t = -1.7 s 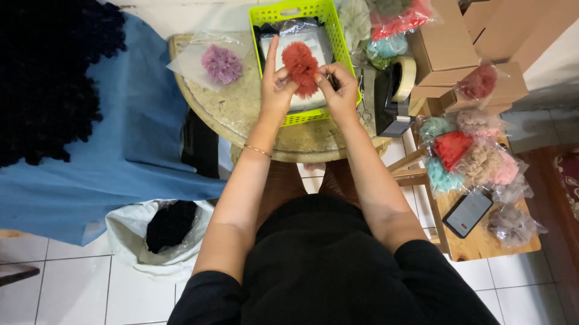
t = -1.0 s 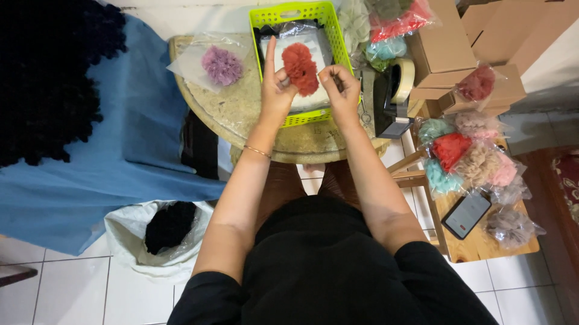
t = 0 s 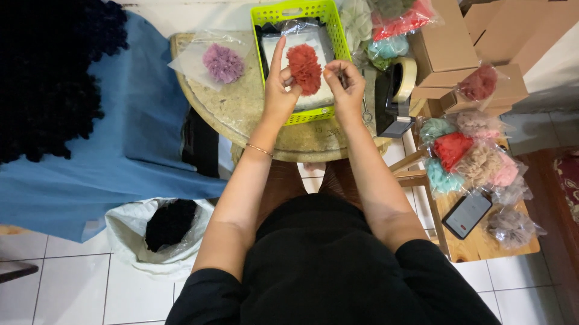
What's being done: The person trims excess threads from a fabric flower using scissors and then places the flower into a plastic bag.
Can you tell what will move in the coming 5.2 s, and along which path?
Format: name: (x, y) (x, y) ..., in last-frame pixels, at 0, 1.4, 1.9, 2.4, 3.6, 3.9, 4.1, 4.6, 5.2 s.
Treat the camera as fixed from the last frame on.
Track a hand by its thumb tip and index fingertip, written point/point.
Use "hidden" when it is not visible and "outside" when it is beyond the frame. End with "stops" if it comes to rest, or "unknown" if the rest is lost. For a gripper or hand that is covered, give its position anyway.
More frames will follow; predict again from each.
small black-handled thread snips: (342, 79) (344, 76) (332, 81) (334, 77) (310, 79) (314, 79) (316, 77) (342, 79) (316, 84)
left hand: (304, 83)/(282, 40) (302, 87)/(285, 41) (301, 73)/(283, 41) (305, 79)/(287, 41) (305, 84)/(297, 46) (312, 83)/(297, 46) (308, 83)/(298, 46) (300, 71)/(283, 42) (303, 82)/(289, 45)
right hand: (326, 71)/(327, 70) (349, 65)/(335, 52) (321, 79)/(319, 65) (327, 73)/(322, 67) (308, 80)/(310, 69) (316, 77)/(312, 72) (314, 75)/(313, 63) (331, 72)/(329, 61) (311, 83)/(312, 71)

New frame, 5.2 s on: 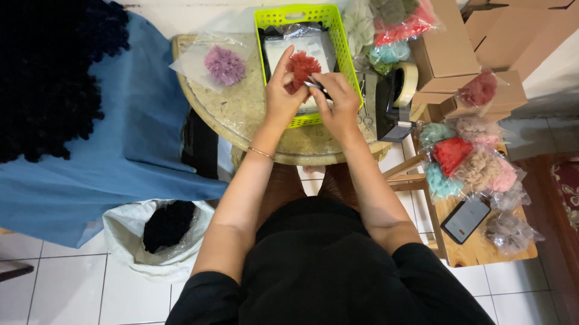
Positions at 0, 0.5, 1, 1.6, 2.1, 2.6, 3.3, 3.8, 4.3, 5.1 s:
rust-red fabric flower: (303, 70) (304, 70) (301, 71) (304, 75) (302, 76) (302, 79) (313, 81) (324, 81) (339, 95) (327, 75)
small black-handled thread snips: (318, 88) (318, 84) (325, 84) (330, 86) (336, 86) (343, 76) (353, 68) (362, 62) (379, 69) (360, 99)
left hand: (305, 86)/(292, 48) (309, 86)/(295, 48) (308, 86)/(283, 43) (304, 83)/(281, 43) (291, 95)/(285, 48) (291, 87)/(287, 55) (303, 91)/(302, 52) (307, 75)/(307, 41) (322, 103)/(322, 38) (337, 92)/(299, 35)
right hand: (313, 87)/(315, 75) (320, 84)/(316, 77) (322, 81)/(320, 71) (323, 83)/(321, 70) (325, 82)/(330, 80) (323, 78)/(333, 77) (321, 82)/(316, 66) (347, 67)/(353, 78) (363, 82)/(353, 60) (356, 102)/(353, 85)

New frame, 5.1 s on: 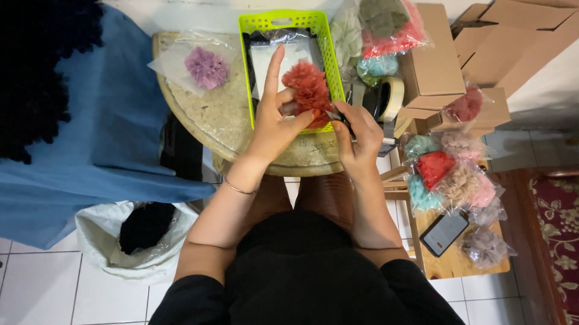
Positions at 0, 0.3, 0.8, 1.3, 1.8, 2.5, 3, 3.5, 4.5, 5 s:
rust-red fabric flower: (308, 93) (307, 99) (310, 106) (302, 104) (302, 105) (314, 115) (317, 116) (312, 110) (310, 108) (308, 107)
small black-handled thread snips: (342, 119) (344, 126) (338, 124) (324, 128) (328, 130) (348, 134) (346, 129) (334, 145) (349, 128) (358, 130)
left hand: (318, 111)/(281, 50) (319, 117)/(279, 59) (322, 123)/(289, 66) (312, 125)/(295, 72) (312, 128)/(299, 73) (320, 134)/(293, 75) (322, 137)/(301, 79) (296, 106)/(295, 70) (313, 135)/(308, 87) (303, 138)/(305, 90)
right hand: (337, 123)/(336, 104) (338, 128)/(337, 107) (341, 126)/(334, 112) (325, 133)/(323, 114) (326, 135)/(327, 115) (346, 137)/(346, 114) (349, 133)/(342, 118) (330, 149)/(322, 132) (346, 129)/(342, 112) (356, 132)/(345, 109)

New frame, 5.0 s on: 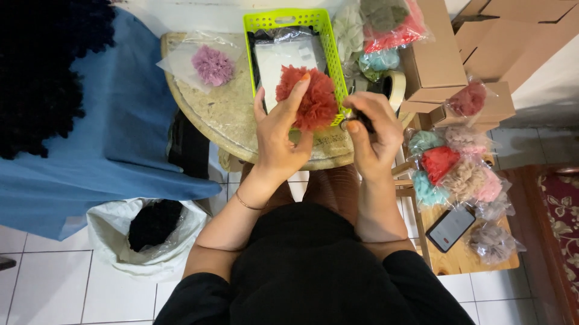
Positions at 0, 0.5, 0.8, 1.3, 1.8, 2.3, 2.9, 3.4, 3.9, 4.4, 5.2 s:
rust-red fabric flower: (308, 97) (304, 98) (308, 99) (310, 106) (305, 104) (309, 105) (317, 108) (307, 105) (306, 103) (313, 110) (311, 109)
small black-handled thread snips: (358, 117) (334, 136) (352, 131) (349, 128) (334, 121) (342, 123) (350, 139) (334, 135) (343, 136) (353, 132) (340, 141)
left hand: (305, 129)/(306, 78) (309, 123)/(273, 64) (314, 122)/(286, 72) (315, 124)/(289, 73) (317, 127)/(296, 79) (317, 128)/(296, 79) (328, 143)/(285, 78) (316, 129)/(291, 73) (322, 131)/(300, 73) (316, 127)/(298, 77) (307, 122)/(290, 76)
right hand: (357, 120)/(345, 97) (325, 139)/(322, 121) (344, 133)/(343, 113) (342, 128)/(341, 107) (335, 125)/(333, 109) (349, 127)/(337, 111) (326, 133)/(336, 131) (331, 138)/(337, 115) (342, 137)/(334, 122) (351, 137)/(347, 115) (334, 143)/(328, 124)

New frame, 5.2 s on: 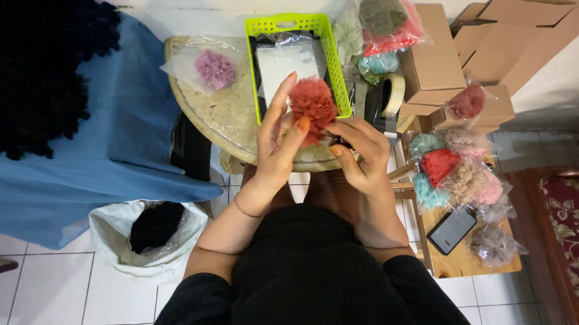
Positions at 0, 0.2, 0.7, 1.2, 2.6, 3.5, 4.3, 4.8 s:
rust-red fabric flower: (311, 109) (311, 110) (310, 112) (309, 118) (314, 128) (307, 125) (307, 131) (309, 132)
small black-handled thread snips: (339, 141) (354, 135) (347, 126) (340, 125) (349, 134) (329, 150) (337, 143) (331, 153)
left hand: (307, 122)/(291, 77) (317, 123)/(292, 76) (312, 126)/(294, 76) (312, 130)/(300, 81) (318, 140)/(308, 86) (301, 141)/(288, 88) (299, 148)/(290, 90) (301, 142)/(292, 91)
right hand: (333, 142)/(327, 124) (355, 138)/(345, 116) (341, 129)/(338, 108) (342, 127)/(335, 109) (341, 136)/(329, 122) (324, 154)/(314, 133) (336, 143)/(324, 132) (330, 154)/(315, 139)

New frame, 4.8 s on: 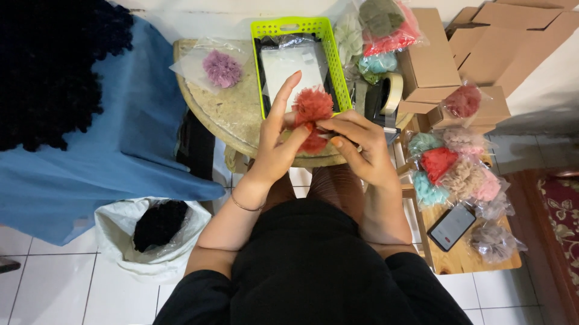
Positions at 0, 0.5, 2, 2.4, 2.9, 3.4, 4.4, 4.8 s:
rust-red fabric flower: (312, 117) (313, 118) (302, 112) (301, 114) (301, 115) (301, 113) (297, 114) (297, 118)
small black-handled thread snips: (333, 136) (342, 134) (342, 136) (326, 124) (319, 128) (322, 136) (323, 132) (334, 123)
left hand: (305, 129)/(296, 79) (309, 132)/(302, 78) (303, 115)/(287, 63) (299, 121)/(285, 72) (297, 128)/(287, 74) (290, 117)/(281, 77) (293, 126)/(281, 77) (296, 127)/(283, 76)
right hand: (332, 137)/(319, 124) (335, 136)/(324, 120) (330, 137)/(321, 124) (326, 122)/(316, 114) (321, 127)/(311, 119) (317, 135)/(307, 124) (323, 130)/(312, 122) (330, 124)/(318, 107)

